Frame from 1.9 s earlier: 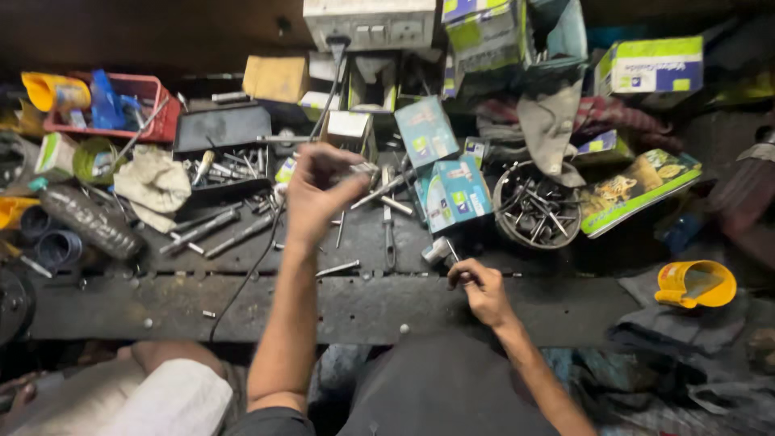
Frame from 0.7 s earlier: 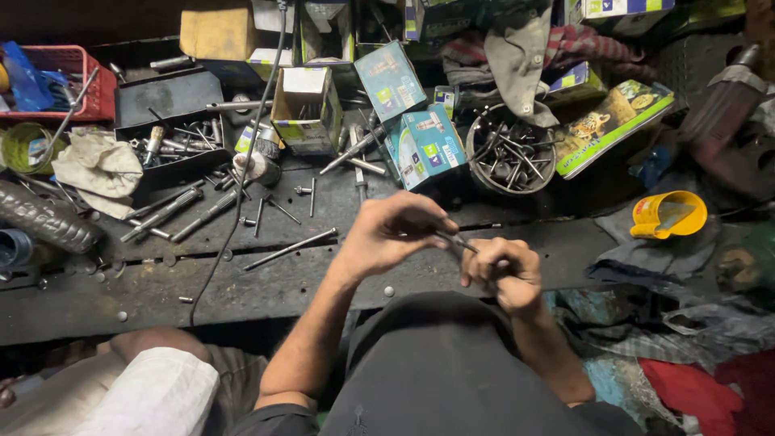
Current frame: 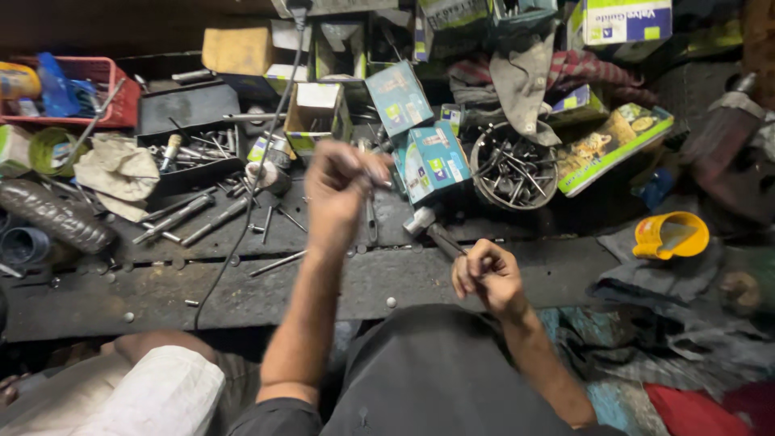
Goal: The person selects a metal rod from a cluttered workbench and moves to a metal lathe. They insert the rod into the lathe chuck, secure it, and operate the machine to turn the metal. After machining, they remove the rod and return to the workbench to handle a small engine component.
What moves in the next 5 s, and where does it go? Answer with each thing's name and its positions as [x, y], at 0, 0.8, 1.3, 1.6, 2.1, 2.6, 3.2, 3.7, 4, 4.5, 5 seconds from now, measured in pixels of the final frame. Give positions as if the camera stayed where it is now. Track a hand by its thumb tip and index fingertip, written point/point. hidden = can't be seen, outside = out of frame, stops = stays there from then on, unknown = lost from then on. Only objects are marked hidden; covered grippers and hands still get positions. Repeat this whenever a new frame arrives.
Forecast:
thin steel valve stem: [466, 253] [452, 239] [458, 234] [456, 231] [458, 229] [461, 229] [464, 226] [472, 232] [465, 242] [468, 247] [472, 249]
short metal valve guide (second): hidden hidden hidden hidden hidden hidden [284, 76] [404, 196] [402, 199] [434, 217] [442, 224]
left hand: [376, 174]/[354, 164] [297, 53]/[295, 52] [298, 44]/[302, 41] [299, 39]/[297, 46] [303, 48]/[300, 44] [303, 40]/[303, 40] [295, 88]/[290, 59] [400, 195]/[409, 181] [397, 198]/[417, 193] [427, 221]/[440, 210] [438, 229]/[449, 218]
right hand: [474, 263]/[478, 273] [460, 250]/[452, 257] [461, 244]/[453, 248] [460, 241]/[452, 246] [462, 240]/[452, 243] [463, 238]/[454, 242] [473, 241]/[463, 244] [491, 284]/[479, 267] [507, 317]/[475, 278] [494, 276]/[486, 281] [493, 293]/[489, 283]

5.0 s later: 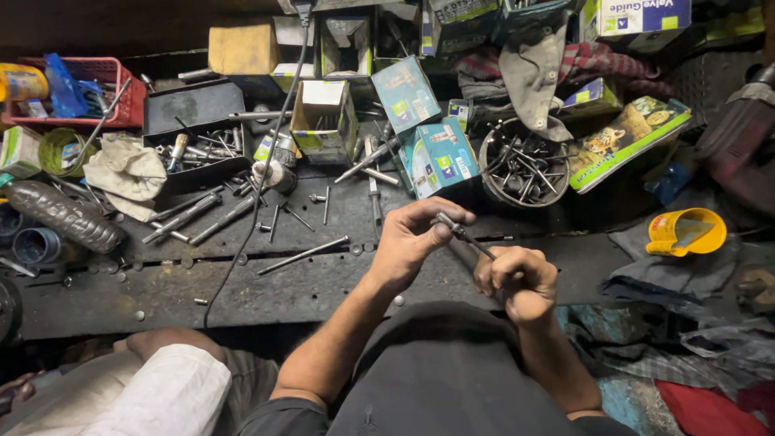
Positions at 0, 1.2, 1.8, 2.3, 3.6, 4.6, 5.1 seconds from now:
thin steel valve stem: [482, 249] [451, 264] [401, 353] [376, 401] hidden outside outside
short metal valve guide (second): [451, 224] [434, 249] [385, 346] [351, 422] outside outside outside
left hand: [447, 229]/[458, 218] [430, 245]/[433, 252] [372, 346]/[392, 333] [338, 428]/[356, 420] outside outside outside
right hand: [504, 295]/[500, 283] [465, 311]/[454, 291] [422, 355]/[416, 373] [407, 412]/[397, 432] outside outside outside

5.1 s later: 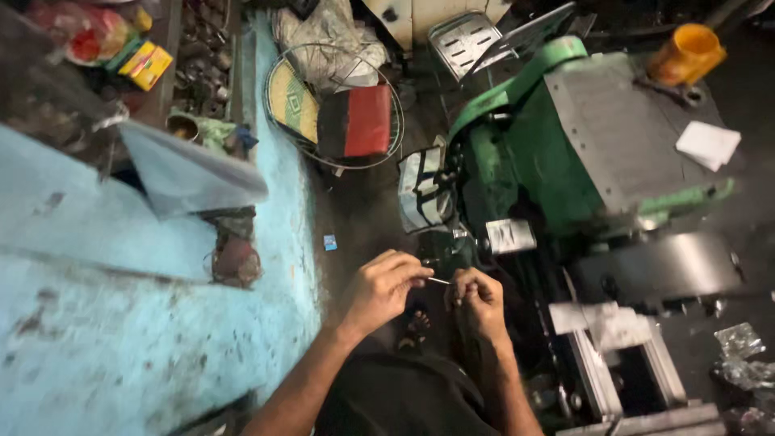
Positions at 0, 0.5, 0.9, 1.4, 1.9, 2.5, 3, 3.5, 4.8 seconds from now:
thin steel valve stem: [441, 281] [362, 157] [312, 79] outside hidden hidden hidden outside outside
short metal valve guide (second): [419, 276] [338, 146] [296, 78] [257, 16] hidden hidden hidden outside outside
left hand: [416, 280]/[424, 271] [332, 128]/[337, 98] [290, 41]/[300, 9] [272, 28]/[260, 0] outside outside outside outside outside
right hand: [469, 287]/[459, 297] [368, 130]/[372, 143] [311, 55]/[310, 62] [272, 6]/[269, 7] outside outside outside outside outside

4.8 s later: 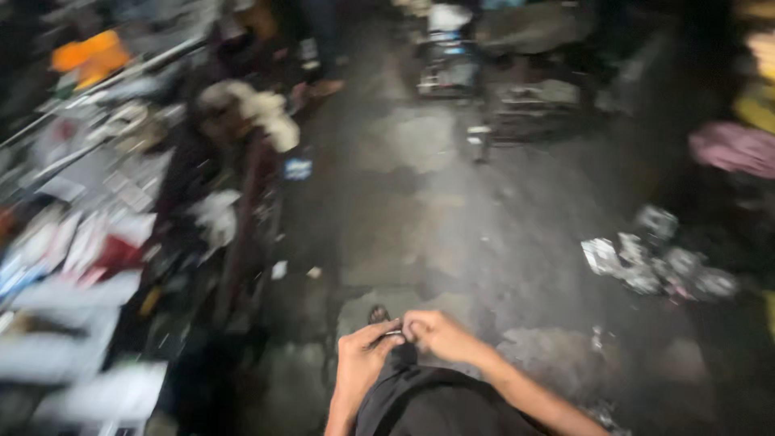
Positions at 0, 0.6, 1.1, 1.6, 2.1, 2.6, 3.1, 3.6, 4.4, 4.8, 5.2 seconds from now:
thin steel valve stem: [397, 332] [527, 111] [709, 88] hidden hidden hidden hidden hidden outside outside outside
short metal valve guide (second): [383, 337] [500, 103] [717, 39] outside hidden hidden hidden hidden outside outside outside
left hand: [398, 338]/[395, 322] [513, 108]/[514, 100] [723, 49]/[734, 40] outside outside outside outside outside outside outside outside
right hand: [414, 328]/[415, 339] [538, 116]/[542, 123] [733, 95]/[726, 99] outside outside outside outside outside outside outside outside

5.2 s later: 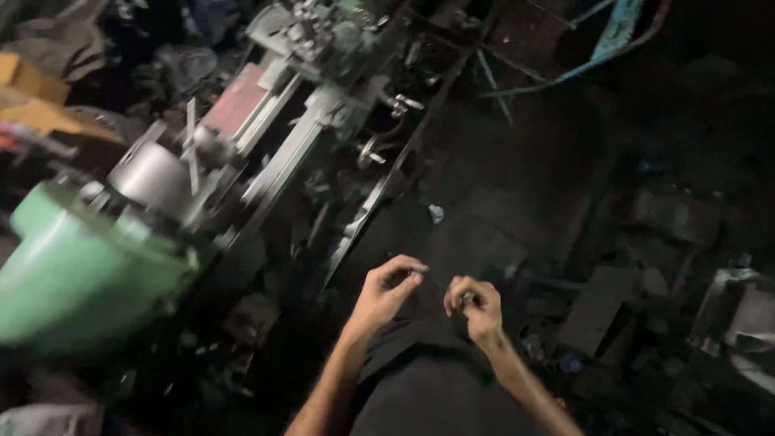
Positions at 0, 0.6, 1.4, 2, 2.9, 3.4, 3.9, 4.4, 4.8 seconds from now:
thin steel valve stem: [440, 285] [421, 142] [351, 100] [321, 110] [290, 121] hidden hidden hidden hidden
short metal valve guide (second): [413, 275] [395, 129] [326, 84] [307, 60] [206, 172] [289, 141] [279, 147] [241, 131] [239, 139]
T-handle chuck key: [191, 143] [191, 143] [191, 143] [191, 143] [191, 143] [191, 143] [178, 127] [162, 125] [169, 132]
left hand: [421, 278]/[424, 271] [399, 139]/[404, 115] [332, 73]/[313, 60] [300, 64]/[289, 49] [218, 155]/[198, 154] [239, 112]/[207, 96] [186, 121]/[153, 105] [188, 105]/[156, 99] [161, 137]/[170, 156]
right hand: [458, 293]/[458, 303] [439, 149]/[438, 149] [368, 104]/[369, 103] [330, 85]/[324, 63] [301, 127]/[289, 127] [268, 121]/[276, 145] [283, 143]/[272, 139] [244, 132]/[242, 133] [242, 139]/[240, 137]

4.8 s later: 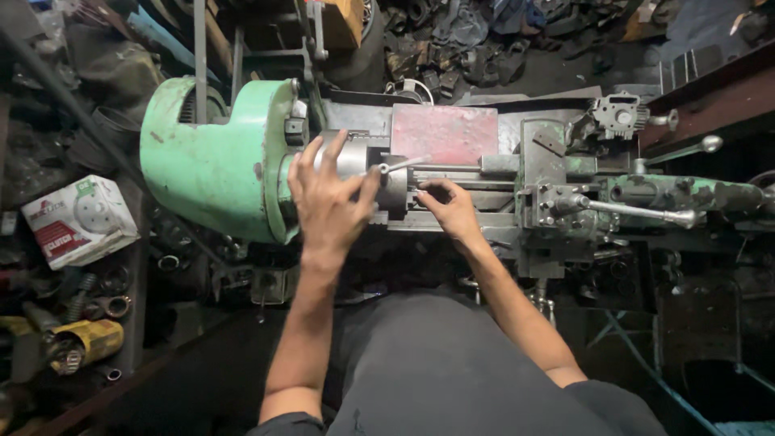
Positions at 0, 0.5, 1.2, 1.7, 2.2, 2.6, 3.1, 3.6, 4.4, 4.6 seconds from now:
left hand: [374, 177]/[363, 184] [376, 168]/[362, 175] [395, 195]/[387, 190] [371, 199]/[394, 186] [399, 185]/[397, 144] [381, 212]/[394, 211] [373, 201]/[405, 161] [364, 194]/[395, 156] [378, 196]/[384, 160] [368, 186]/[384, 161]
right hand: [420, 195]/[421, 188] [426, 194]/[426, 186] [425, 191]/[424, 184] [421, 192]/[420, 185] [420, 191]/[420, 184] [420, 193]/[419, 184] [419, 193]/[420, 184] [439, 156]/[440, 138] [408, 188]/[423, 156] [393, 185]/[414, 163]

